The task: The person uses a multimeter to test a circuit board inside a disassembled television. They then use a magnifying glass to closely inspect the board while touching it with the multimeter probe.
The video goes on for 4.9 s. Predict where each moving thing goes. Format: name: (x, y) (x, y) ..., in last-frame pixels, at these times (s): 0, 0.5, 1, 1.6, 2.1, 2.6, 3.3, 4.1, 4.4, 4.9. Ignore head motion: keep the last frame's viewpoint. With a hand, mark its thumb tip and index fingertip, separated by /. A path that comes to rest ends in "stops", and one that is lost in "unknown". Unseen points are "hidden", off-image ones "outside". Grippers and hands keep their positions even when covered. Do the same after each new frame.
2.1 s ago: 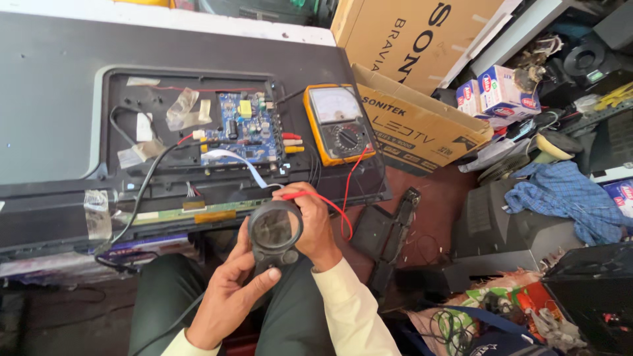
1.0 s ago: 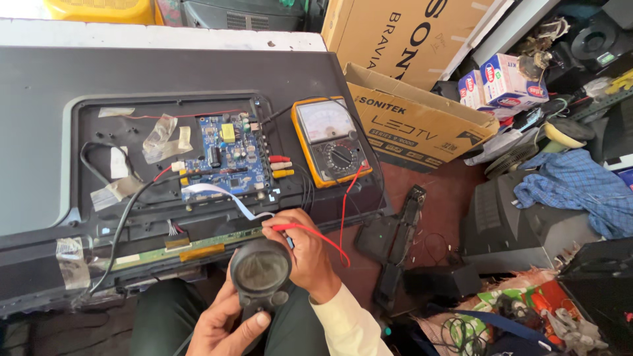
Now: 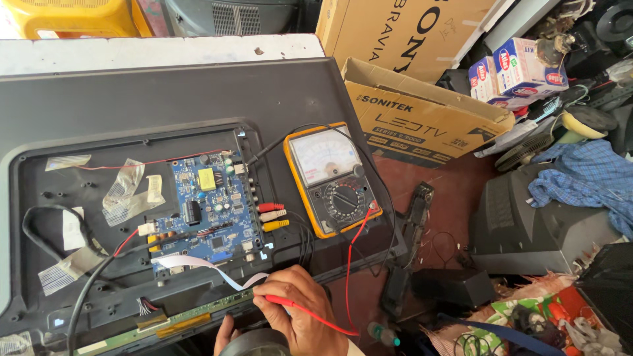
red multimeter probe: (283, 302) (280, 302) (278, 302) (279, 300) (280, 301) (285, 296) (288, 293) (314, 290) (310, 312) (287, 324)
right hand: (254, 301)/(260, 289) (251, 303)/(257, 291) (248, 303)/(254, 291) (252, 300)/(255, 288) (254, 302)/(258, 291) (256, 302)/(260, 290) (249, 305)/(247, 302) (287, 290)/(285, 281) (270, 308)/(276, 293) (258, 315)/(264, 304)

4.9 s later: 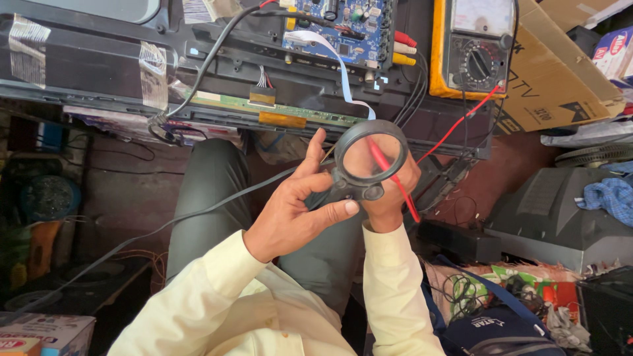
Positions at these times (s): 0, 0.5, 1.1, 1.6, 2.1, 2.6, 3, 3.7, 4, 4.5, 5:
red multimeter probe: (381, 159) (366, 160) (366, 160) (367, 159) (368, 159) (367, 157) (368, 157) (360, 160) (359, 159) (358, 159) (372, 154)
left hand: (351, 211)/(340, 203) (349, 212)/(349, 194) (348, 212)/(348, 195) (349, 213)/(351, 191) (349, 213)/(351, 190) (348, 213)/(353, 185) (348, 212)/(353, 186) (347, 212)/(352, 188) (347, 212)/(349, 193) (347, 212)/(349, 194) (346, 212)/(352, 187)
right hand: (358, 141)/(368, 132) (346, 148)/(362, 138) (344, 147)/(362, 139) (345, 147)/(364, 136) (344, 149)/(364, 137) (347, 151)/(364, 136) (347, 148)/(364, 137) (344, 145)/(361, 132) (343, 145)/(358, 133) (342, 144)/(358, 133) (351, 143)/(370, 130)

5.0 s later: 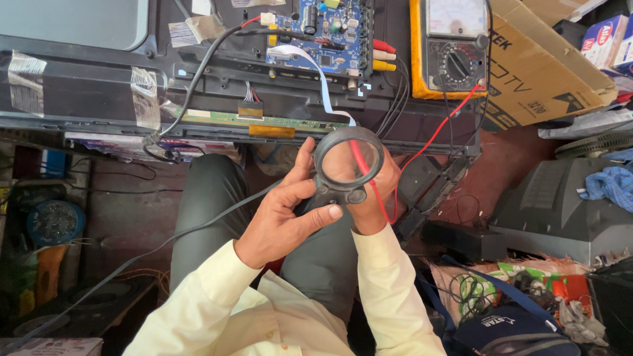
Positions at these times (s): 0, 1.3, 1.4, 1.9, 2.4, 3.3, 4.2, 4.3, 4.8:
red multimeter probe: (359, 158) (368, 153) (373, 152) (386, 121) (379, 123) (382, 133) stops
right hand: (338, 150)/(355, 136) (340, 145)/(352, 137) (344, 142)/(352, 133) (366, 117)/(361, 114) (346, 127)/(348, 125) (340, 127)/(343, 125) (331, 134)/(332, 128) (330, 136)/(331, 129) (336, 129)/(339, 126)

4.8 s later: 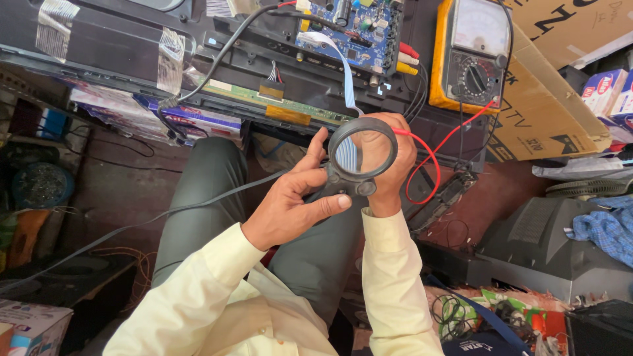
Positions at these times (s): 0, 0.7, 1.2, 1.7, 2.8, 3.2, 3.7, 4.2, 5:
red multimeter probe: (401, 132) (402, 130) (401, 131) (402, 130) (401, 134) (403, 133) (401, 169) (365, 163) (366, 162)
right hand: (358, 124)/(361, 122) (365, 122)/(364, 123) (364, 123)/(363, 122) (364, 123)/(363, 122) (367, 128)/(364, 125) (368, 127)/(366, 124) (366, 134)/(370, 128) (346, 140)/(359, 131) (348, 147)/(362, 130)

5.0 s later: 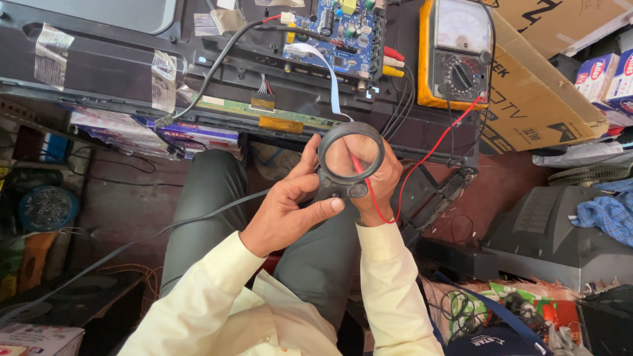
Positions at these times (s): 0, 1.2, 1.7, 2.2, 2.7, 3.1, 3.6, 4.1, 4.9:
black magnifying glass: (349, 159) (349, 161) (349, 160) (335, 157) (326, 156) stops
red multimeter probe: (357, 164) (356, 166) (358, 167) (377, 167) (382, 158) (381, 160) (366, 166) (336, 152) (328, 155)
left hand: (337, 207)/(329, 205) (337, 208)/(332, 202) (336, 209)/(341, 193) (325, 206)/(328, 191) (317, 205)/(324, 184) (315, 206)/(321, 189) (313, 207)/(322, 183) (312, 208)/(320, 189) (314, 209)/(321, 182)
right hand: (338, 150)/(351, 133) (335, 149)/(348, 136) (338, 148)/(347, 139) (357, 147)/(366, 135) (364, 143)/(359, 135) (363, 146)/(350, 137) (338, 144)/(341, 136) (315, 137)/(327, 134) (310, 145)/(322, 132)

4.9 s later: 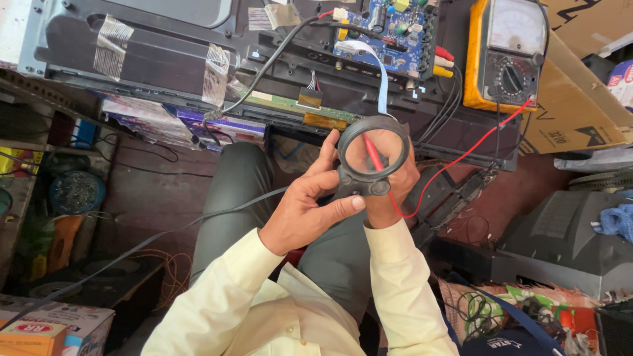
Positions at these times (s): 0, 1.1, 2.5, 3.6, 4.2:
red multimeter probe: (373, 153) (370, 153) (389, 147) stops

